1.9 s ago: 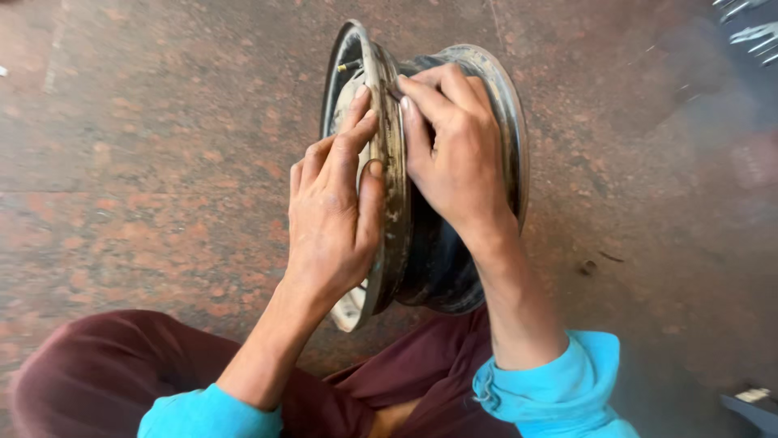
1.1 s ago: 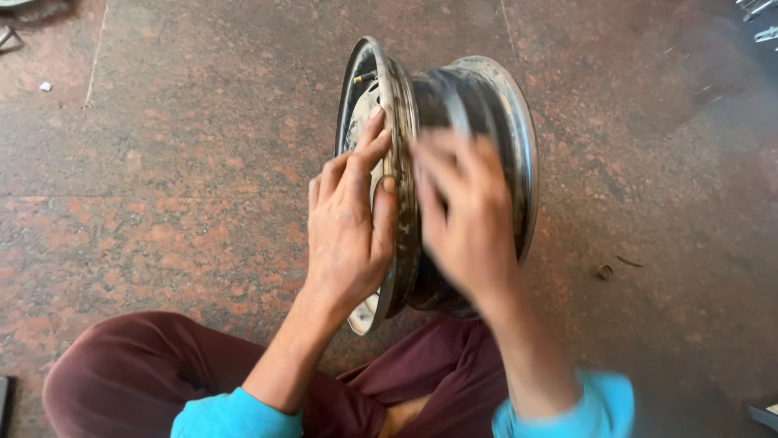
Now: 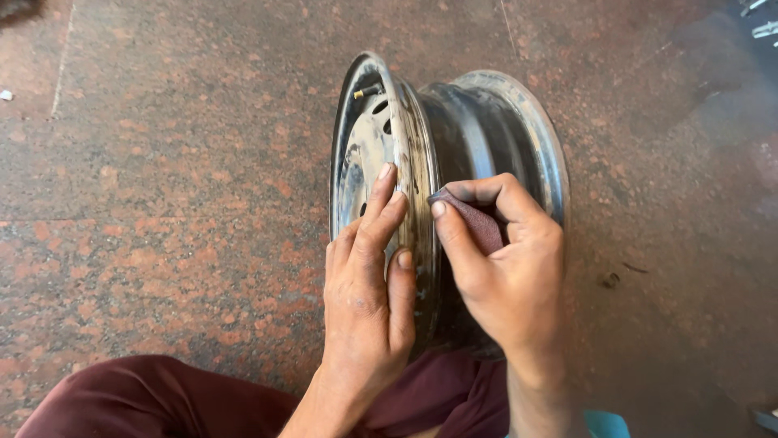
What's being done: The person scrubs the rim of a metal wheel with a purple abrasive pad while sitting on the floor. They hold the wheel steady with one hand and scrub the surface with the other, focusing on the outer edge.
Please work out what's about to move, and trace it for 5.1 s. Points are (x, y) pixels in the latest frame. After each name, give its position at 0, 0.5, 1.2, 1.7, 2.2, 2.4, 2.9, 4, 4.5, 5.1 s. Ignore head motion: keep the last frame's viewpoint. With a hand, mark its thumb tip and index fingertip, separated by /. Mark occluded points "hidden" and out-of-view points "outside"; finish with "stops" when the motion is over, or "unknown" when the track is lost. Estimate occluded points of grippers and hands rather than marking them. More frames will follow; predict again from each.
purple abrasive pad: (477, 224) (461, 234) (457, 214) (451, 138) (454, 209) (458, 174) (456, 220) (441, 202) (441, 105) (443, 165)
metal wheel rim: (445, 213) (438, 214) (448, 220) (452, 216) (452, 204) (448, 203) (452, 198) (440, 175) stops
left hand: (399, 256)/(394, 195) (403, 255)/(398, 195) (408, 236)/(407, 182) (402, 201)/(397, 144) (400, 160)/(397, 101) (395, 160)/(391, 100) (403, 145)/(398, 84) (391, 82)/(390, 31) (395, 73)/(394, 26) (391, 78)/(392, 42)
right hand: (441, 205)/(447, 192) (435, 195)/(447, 188) (434, 181)/(448, 202) (419, 119)/(438, 138) (431, 192)/(441, 207) (436, 151)/(449, 166) (430, 194)/(438, 208) (419, 181)/(430, 198) (414, 85)/(432, 109) (417, 135)/(428, 163)

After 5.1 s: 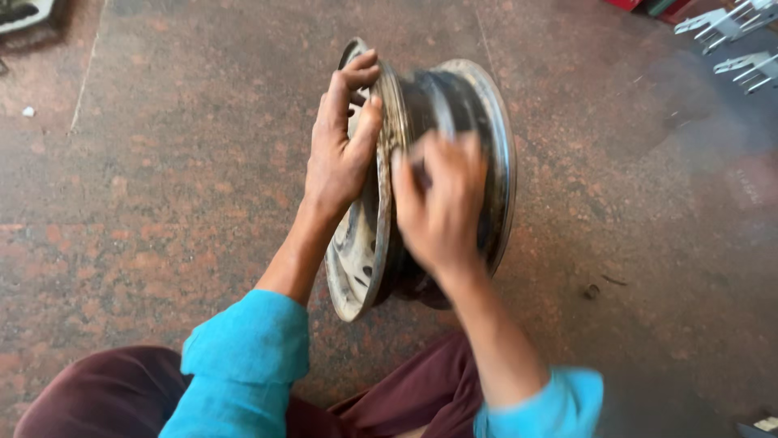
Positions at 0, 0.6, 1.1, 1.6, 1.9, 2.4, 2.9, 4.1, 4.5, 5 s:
purple abrasive pad: (421, 174) (423, 208) (408, 191) (412, 158) (409, 187) (416, 130) (417, 195) (423, 159) (424, 142) (418, 213)
left hand: (375, 105)/(376, 78) (381, 127)/(387, 94) (380, 115)/(386, 78) (374, 73)/(378, 70) (368, 78)/(377, 59) (378, 96)/(375, 51) (378, 105)/(379, 62) (381, 95)/(387, 62) (381, 94)/(387, 64) (378, 93)/(383, 56)
right hand: (397, 150)/(408, 173) (396, 180)/(407, 191) (406, 200)/(407, 175) (403, 163)/(406, 156) (389, 188)/(400, 179) (400, 131)/(410, 132) (399, 175)/(410, 167) (405, 154)/(415, 151) (411, 142)/(424, 137) (403, 191)/(411, 181)

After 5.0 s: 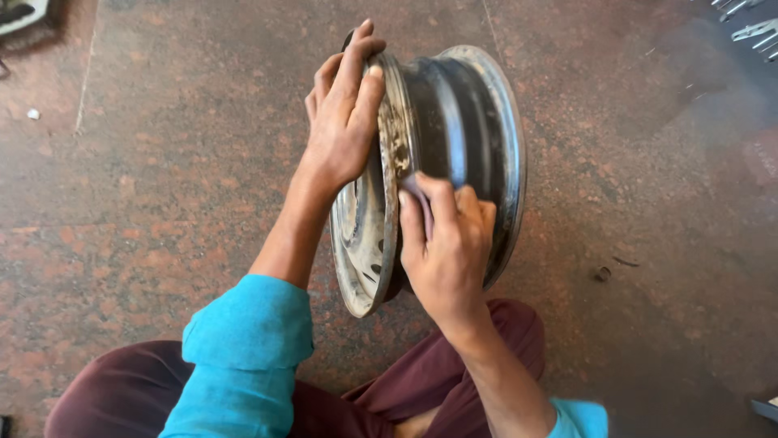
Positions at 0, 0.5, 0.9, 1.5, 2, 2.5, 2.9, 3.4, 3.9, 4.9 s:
purple abrasive pad: (419, 200) (423, 139) (426, 125) (428, 131) (428, 146) (424, 166) (422, 134) (443, 114) (446, 176) (367, 173)
left hand: (378, 76)/(382, 37) (379, 70)/(386, 41) (381, 68)/(388, 41) (380, 74)/(386, 45) (384, 85)/(388, 51) (382, 92)/(390, 61) (383, 88)/(389, 56) (376, 77)/(379, 44) (369, 247)/(359, 202) (367, 242)/(360, 213)
right hand: (403, 177)/(411, 167) (406, 136)/(415, 132) (411, 124)/(422, 117) (413, 131)/(426, 122) (411, 134)/(424, 126) (404, 162)/(412, 159) (407, 133)/(414, 125) (435, 107)/(435, 100) (452, 180)/(449, 165) (367, 183)/(359, 159)

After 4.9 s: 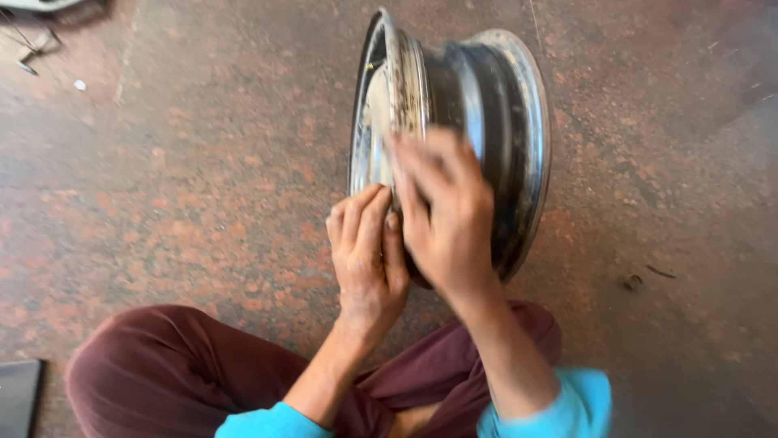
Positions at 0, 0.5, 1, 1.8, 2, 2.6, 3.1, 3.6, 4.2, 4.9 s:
purple abrasive pad: (396, 146) (393, 128) (391, 137) (393, 116) (389, 127) (383, 113) (393, 152) (432, 160) (398, 179) (392, 144)
left hand: (392, 215)/(387, 186) (385, 214)/(380, 185) (383, 215)/(378, 184) (381, 236)/(377, 208) (384, 238)/(378, 208) (381, 228)/(377, 198) (383, 234)/(380, 200) (388, 240)/(383, 209) (385, 235)/(380, 207) (379, 238)/(375, 210)
right hand: (396, 156)/(389, 131) (400, 153)/(394, 127) (392, 144)/(387, 115) (395, 137)/(388, 114) (395, 135)/(383, 107) (393, 140)/(391, 112) (399, 162)/(400, 140) (439, 169)/(428, 151) (394, 181)/(396, 155) (395, 162)/(394, 135)

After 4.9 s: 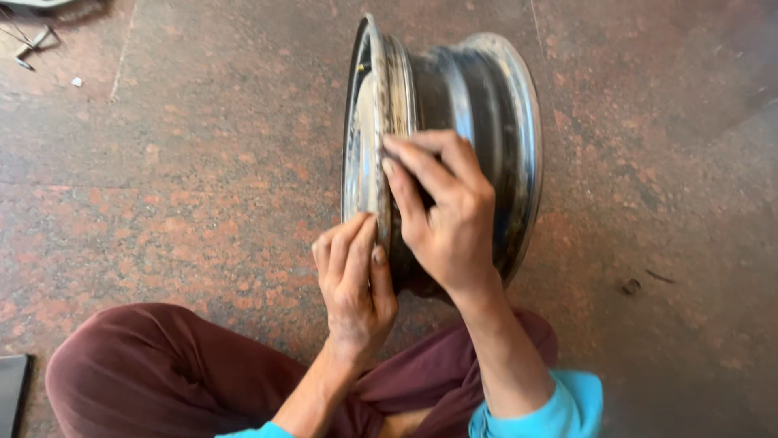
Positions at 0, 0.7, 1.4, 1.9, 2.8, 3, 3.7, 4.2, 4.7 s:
purple abrasive pad: (388, 153) (384, 174) (385, 151) (387, 178) (387, 173) (389, 137) (387, 169) (384, 126) (385, 107)
metal wheel rim: (440, 164) (441, 158) (439, 153) (439, 159) (437, 153) (438, 151) (440, 159) (436, 153) (437, 142)
left hand: (376, 246)/(372, 218) (373, 237)/(369, 207) (374, 238)/(368, 208) (380, 239)/(374, 209) (383, 229)/(377, 198) (381, 231)/(375, 202) (381, 227)/(376, 194) (391, 224)/(366, 190) (386, 219)/(368, 184)
right hand: (391, 172)/(390, 145) (383, 172)/(382, 146) (386, 166)/(384, 146) (387, 168)/(383, 146) (388, 172)/(386, 149) (393, 151)/(391, 130) (391, 164)/(388, 141) (386, 136)/(381, 113) (394, 131)/(389, 107)

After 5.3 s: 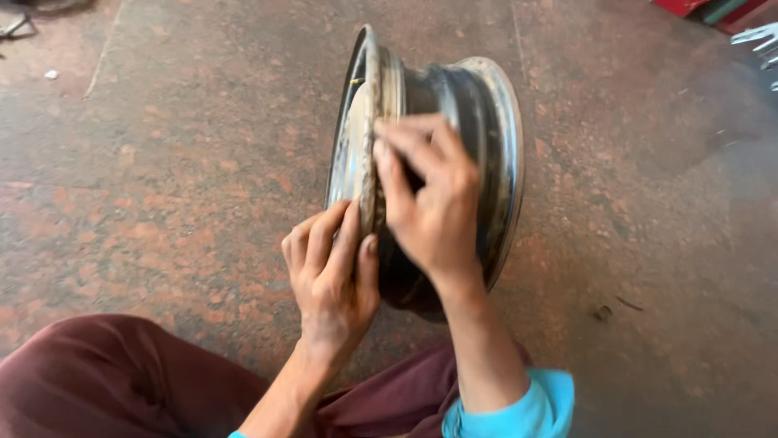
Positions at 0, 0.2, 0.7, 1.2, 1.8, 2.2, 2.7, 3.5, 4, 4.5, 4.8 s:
purple abrasive pad: (381, 137) (374, 186) (373, 150) (474, 106) (417, 166) (426, 105) (431, 194) (438, 152) (432, 142) (435, 156) (430, 177)
metal wheel rim: (425, 179) (422, 182) (417, 179) (417, 175) (423, 169) (420, 173) (417, 172) (420, 170) (425, 171) (419, 162) (419, 163)
left hand: (369, 240)/(354, 208) (370, 232)/(353, 198) (368, 226)/(355, 192) (375, 241)/(356, 202) (392, 230)/(365, 178) (388, 200)/(371, 152) (386, 193)/(372, 142) (386, 189)/(371, 143) (387, 189)/(370, 140) stops
right hand: (385, 159)/(380, 140) (377, 182)/(370, 158) (375, 157)/(373, 135) (486, 86)/(474, 75) (411, 146)/(420, 149) (408, 95)/(421, 106) (407, 156)/(421, 169) (413, 138)/(429, 155) (409, 113)/(425, 130) (412, 142)/(424, 154) (406, 147)/(424, 157)

